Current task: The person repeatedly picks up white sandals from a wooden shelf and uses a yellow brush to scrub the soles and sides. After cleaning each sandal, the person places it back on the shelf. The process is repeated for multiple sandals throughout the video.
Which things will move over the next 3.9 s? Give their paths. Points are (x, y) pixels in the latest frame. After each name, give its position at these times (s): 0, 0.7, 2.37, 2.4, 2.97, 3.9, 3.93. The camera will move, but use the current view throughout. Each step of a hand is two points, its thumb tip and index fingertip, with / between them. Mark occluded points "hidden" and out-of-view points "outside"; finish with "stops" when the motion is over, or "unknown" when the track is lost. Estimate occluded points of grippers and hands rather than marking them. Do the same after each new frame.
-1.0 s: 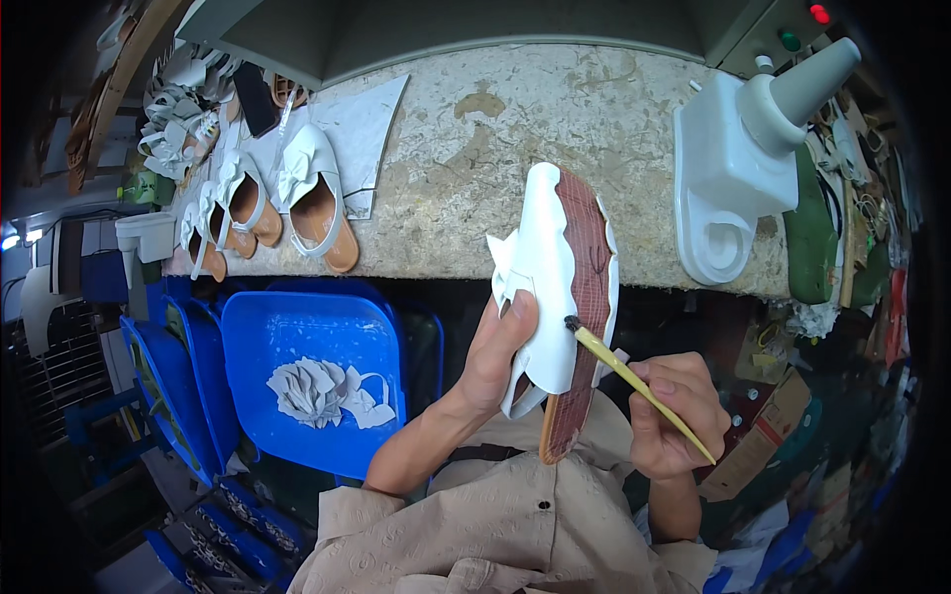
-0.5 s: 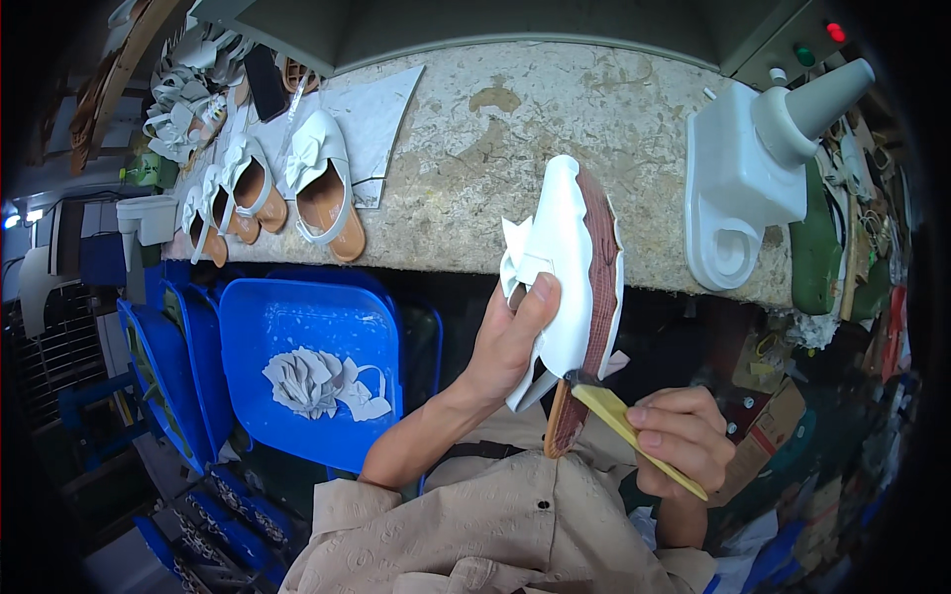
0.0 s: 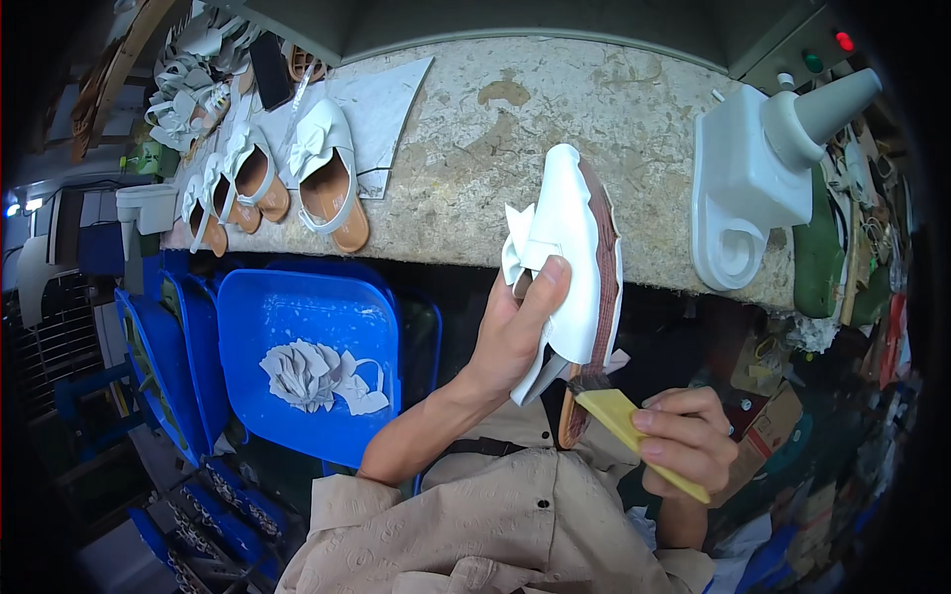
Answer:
white sandal with bow: (566, 279) (561, 247) (574, 206) (574, 205) (572, 204) (560, 252) (558, 254)
yellow brush: (636, 437) (652, 409) (707, 370) (706, 363) (699, 378) (691, 291) (693, 306)
left hand: (559, 260)/(563, 228) (573, 244)/(541, 205) (581, 159)/(552, 139) (580, 159)/(551, 139) (571, 152)/(550, 140) (536, 196)/(581, 174) (535, 201)/(582, 178)
right hand: (639, 437)/(652, 433) (642, 407)/(665, 404) (706, 388)/(709, 377) (712, 382)/(712, 368) (695, 413)/(699, 392) (692, 306)/(696, 271) (688, 311)/(691, 275)

